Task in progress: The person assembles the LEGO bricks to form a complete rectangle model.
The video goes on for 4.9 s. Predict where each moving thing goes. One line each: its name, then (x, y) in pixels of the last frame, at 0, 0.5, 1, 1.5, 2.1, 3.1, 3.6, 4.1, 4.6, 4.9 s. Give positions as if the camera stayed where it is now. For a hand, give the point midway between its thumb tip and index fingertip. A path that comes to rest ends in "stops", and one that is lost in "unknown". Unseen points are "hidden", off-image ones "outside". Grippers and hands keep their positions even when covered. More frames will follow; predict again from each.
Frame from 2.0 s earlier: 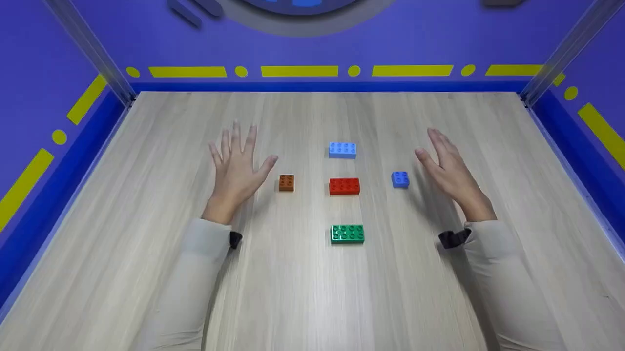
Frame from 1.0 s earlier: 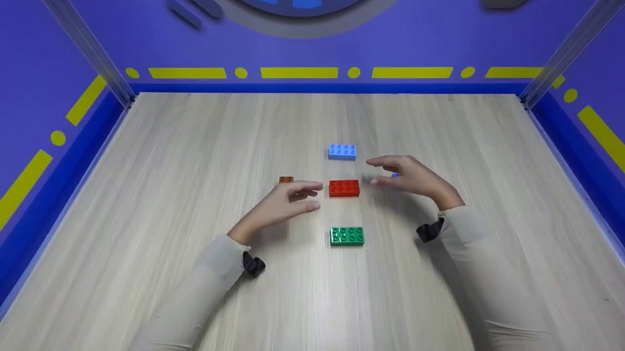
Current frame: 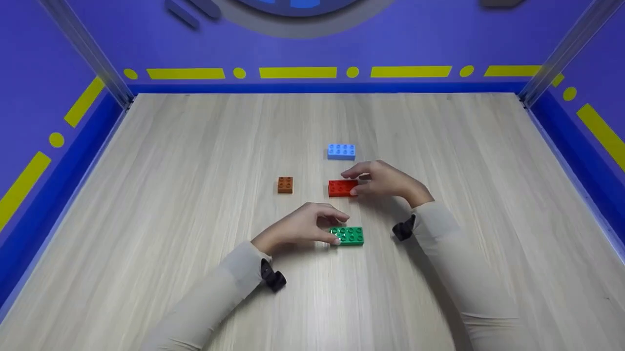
green 2x4 brick: (347, 236) (346, 236) (344, 234) (339, 227) (335, 221) (328, 212) (328, 207) (328, 203) stops
red 2x4 brick: (343, 188) (343, 188) (346, 189) (348, 191) (351, 192) (355, 194) (357, 196) stops
left hand: (347, 234) (347, 240) (345, 238) (339, 231) (335, 225) (329, 215) (329, 210) (329, 206) stops
right hand: (350, 189) (347, 192) (348, 193) (351, 195) (355, 197) (359, 199) (360, 201) stops

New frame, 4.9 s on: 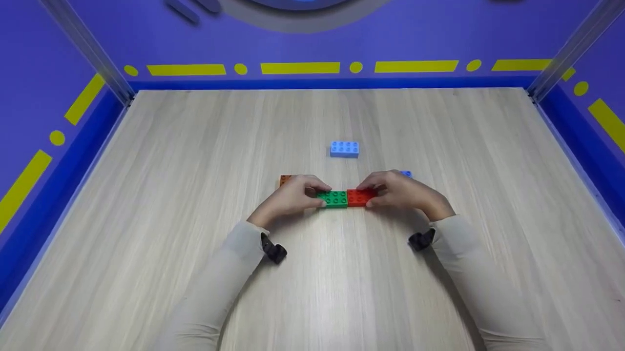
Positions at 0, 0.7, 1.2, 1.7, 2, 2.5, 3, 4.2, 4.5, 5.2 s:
right hand: (365, 203) (365, 204) (365, 204) (364, 205) (363, 201) (363, 181) (360, 162) (353, 155) (352, 156) (352, 160)

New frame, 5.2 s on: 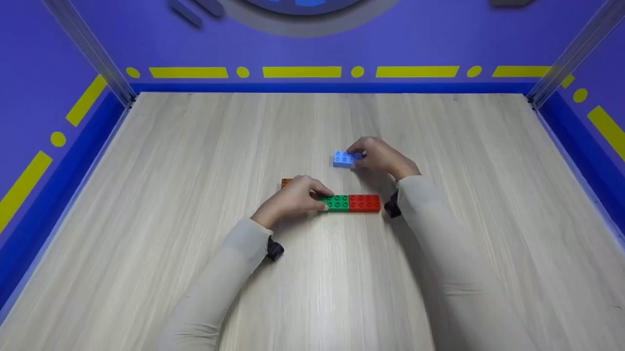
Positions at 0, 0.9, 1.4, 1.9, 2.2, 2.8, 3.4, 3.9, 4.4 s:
light blue 2x4 brick: (347, 159) (354, 169) (356, 175) (356, 180) (357, 181) (356, 188) (354, 193) stops
right hand: (353, 164) (361, 174) (363, 179) (364, 184) (365, 186) (363, 193) (361, 198) stops

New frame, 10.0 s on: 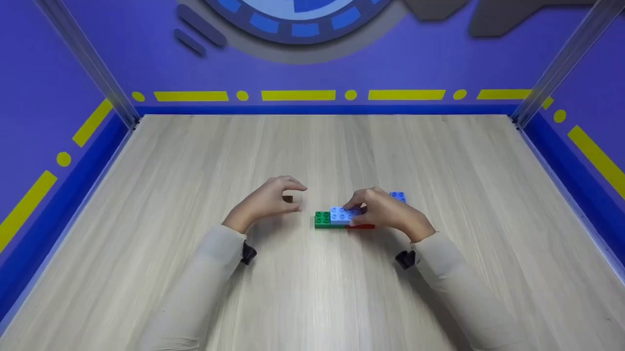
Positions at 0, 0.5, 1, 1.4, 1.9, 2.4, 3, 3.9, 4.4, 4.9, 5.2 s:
brown 2x2 brick: (287, 200) (285, 203) (285, 203) (285, 203) (285, 203) (285, 203) (287, 204) (304, 208) (313, 211) (318, 213) (321, 213)
left hand: (308, 203) (294, 207) (293, 207) (293, 207) (293, 207) (293, 207) (295, 208) (311, 212) (320, 216) (325, 218) (328, 218)

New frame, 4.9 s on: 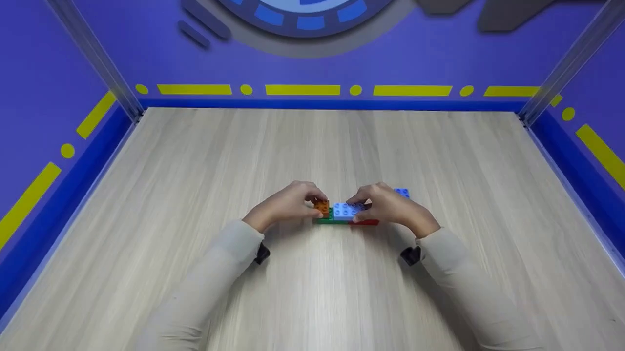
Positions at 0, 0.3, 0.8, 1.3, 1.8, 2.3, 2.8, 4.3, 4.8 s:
right hand: (353, 216) (354, 215) (354, 216) (353, 216) (353, 216) (354, 215) (363, 208) (402, 200) (405, 201)

